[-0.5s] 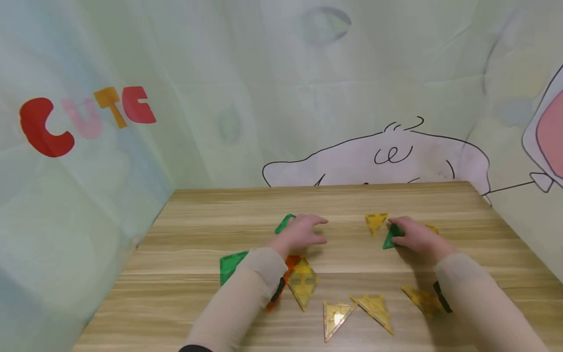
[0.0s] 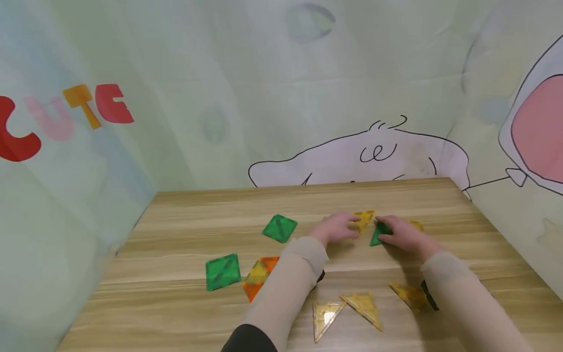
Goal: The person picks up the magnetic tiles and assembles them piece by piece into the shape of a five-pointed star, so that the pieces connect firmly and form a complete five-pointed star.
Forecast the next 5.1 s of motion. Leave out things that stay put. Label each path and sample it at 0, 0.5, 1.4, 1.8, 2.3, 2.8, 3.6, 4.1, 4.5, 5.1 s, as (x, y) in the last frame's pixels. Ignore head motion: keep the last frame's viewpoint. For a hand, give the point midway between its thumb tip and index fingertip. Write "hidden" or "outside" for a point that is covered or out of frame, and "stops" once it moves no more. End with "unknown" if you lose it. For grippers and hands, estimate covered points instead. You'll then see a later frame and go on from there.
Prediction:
green triangular magnetic tile: (379, 234) (380, 235) (379, 240) (374, 242) (349, 245) (342, 241) stops
yellow triangular magnetic tile: (364, 219) (363, 217) (354, 243) (333, 236) (331, 239) stops
yellow triangular magnetic tile: (324, 317) (324, 317) (324, 317) (324, 317) (324, 317) (324, 317) (324, 317) (324, 311) (327, 294) (336, 290)
yellow triangular magnetic tile: (364, 306) (364, 306) (364, 306) (364, 306) (364, 306) (364, 306) (365, 307) (365, 303) (361, 293) (349, 290)
left hand: (348, 226) (351, 233) (341, 238) (321, 238) (317, 241) (316, 241) (320, 294) (319, 304) (320, 285) (326, 282)
right hand: (364, 226) (364, 226) (362, 231) (357, 233) (332, 236) (338, 236) (345, 290) (347, 298) (345, 286) (334, 282)

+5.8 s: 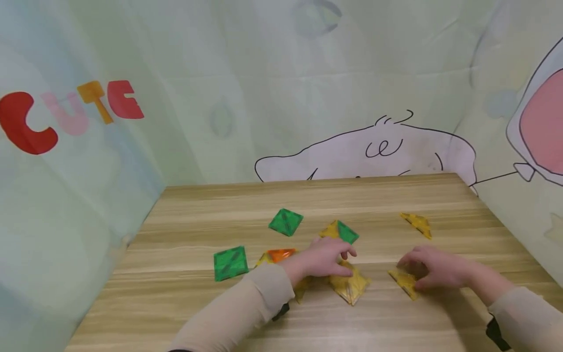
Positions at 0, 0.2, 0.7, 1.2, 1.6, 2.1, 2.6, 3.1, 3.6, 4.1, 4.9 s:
yellow triangular magnetic tile: (332, 231) (332, 231) (332, 231) (332, 231) (332, 231) (332, 231) (332, 231) (332, 231) (332, 231) (332, 231) (328, 217)
yellow triangular magnetic tile: (406, 281) (400, 278) (382, 263) (383, 268) (386, 269) (383, 260) (381, 258) (381, 256) (380, 254) (379, 252) (383, 245)
yellow triangular magnetic tile: (419, 223) (419, 223) (419, 223) (419, 223) (417, 223) (406, 245) (395, 251) (393, 252) (393, 250) (391, 248) (395, 242)
left hand: (343, 263) (348, 264) (363, 258) (365, 261) (372, 265) (369, 255) (368, 254) (367, 252) (366, 252) (363, 248) (333, 232)
right hand: (389, 274) (389, 272) (370, 257) (400, 230) (406, 233) (394, 244) (382, 252) (378, 254) (375, 253) (375, 251) (379, 245)

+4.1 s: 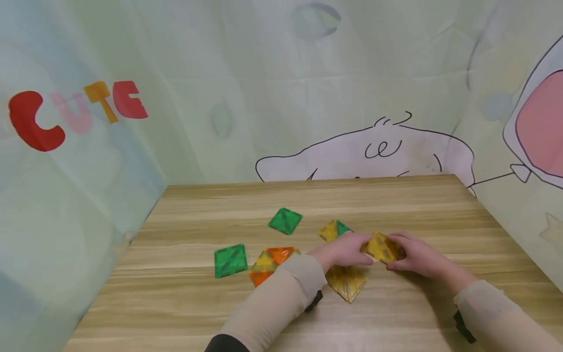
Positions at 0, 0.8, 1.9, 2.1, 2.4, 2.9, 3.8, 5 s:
yellow triangular magnetic tile: (329, 231) (327, 216) (325, 221) stops
yellow triangular magnetic tile: (339, 282) (339, 282) (338, 279) (339, 272) (345, 263) (342, 261) (348, 254) (348, 254)
yellow triangular magnetic tile: (355, 282) (355, 282) (352, 276) (353, 270) (359, 261) stops
orange and yellow magnetic tile assembly: (276, 261) (276, 261) (276, 261) (276, 261) (276, 261) (276, 261) (282, 271) (288, 270)
left hand: (361, 247) (332, 231) (296, 241) (286, 244) (277, 247) (259, 259) (251, 270) (258, 269)
right hand: (373, 250) (377, 244) (334, 276) (336, 271) (339, 262) (318, 260) (294, 268) (297, 263)

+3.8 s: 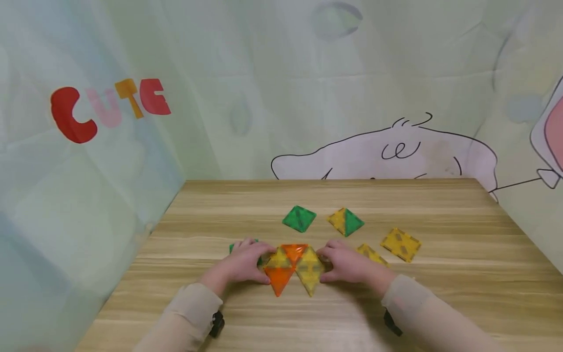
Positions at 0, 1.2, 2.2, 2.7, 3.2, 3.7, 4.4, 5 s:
orange and yellow magnetic tile assembly: (295, 267) (299, 263) (300, 259) (302, 253) (305, 253) (309, 254) (310, 252) (310, 249)
left hand: (264, 265) (271, 263) (282, 250) (287, 247) (291, 252) stops
right hand: (307, 264) (309, 260) (310, 244) (312, 241) (311, 244) (304, 250) stops

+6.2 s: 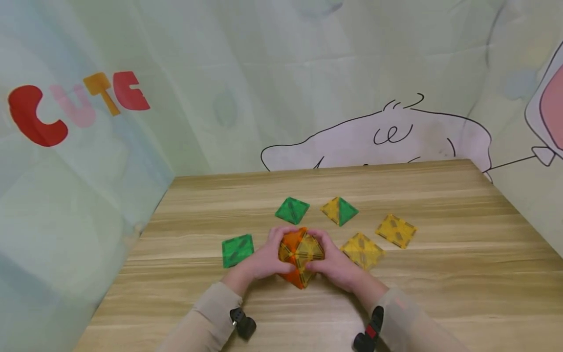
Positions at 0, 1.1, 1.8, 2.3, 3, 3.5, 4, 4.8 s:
yellow triangular magnetic tile: (355, 250) (355, 250) (355, 250) (355, 250) (350, 253) (349, 265) stops
yellow triangular magnetic tile: (370, 251) (370, 251) (370, 251) (370, 251) (367, 247) (367, 260) (367, 262) (364, 265)
orange and yellow magnetic tile assembly: (299, 257) (299, 262) (295, 273) (296, 274) (287, 284) stops
left hand: (286, 247) (288, 249) (290, 252) (291, 253) (309, 242) (330, 248) (340, 256) (341, 258)
right hand: (296, 247) (294, 248) (295, 255) (296, 255) (342, 244) (349, 259) (356, 258) (352, 250)

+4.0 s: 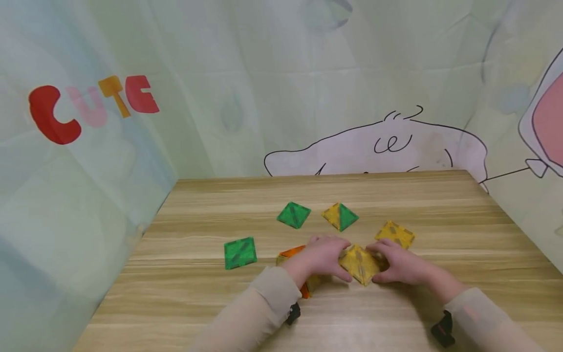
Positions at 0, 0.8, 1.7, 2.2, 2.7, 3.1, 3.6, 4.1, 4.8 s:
yellow triangular magnetic tile: (353, 263) (352, 265) (341, 260) (319, 245) (298, 244) (286, 245) stops
yellow triangular magnetic tile: (368, 265) (365, 268) (350, 257) (330, 247) (309, 244) (298, 243) stops
left hand: (340, 259) (341, 261) (335, 236) (312, 224) (288, 226) (281, 226) stops
right hand: (356, 262) (353, 253) (339, 237) (318, 227) (302, 235) (306, 238) (328, 233) (373, 227) (377, 236)

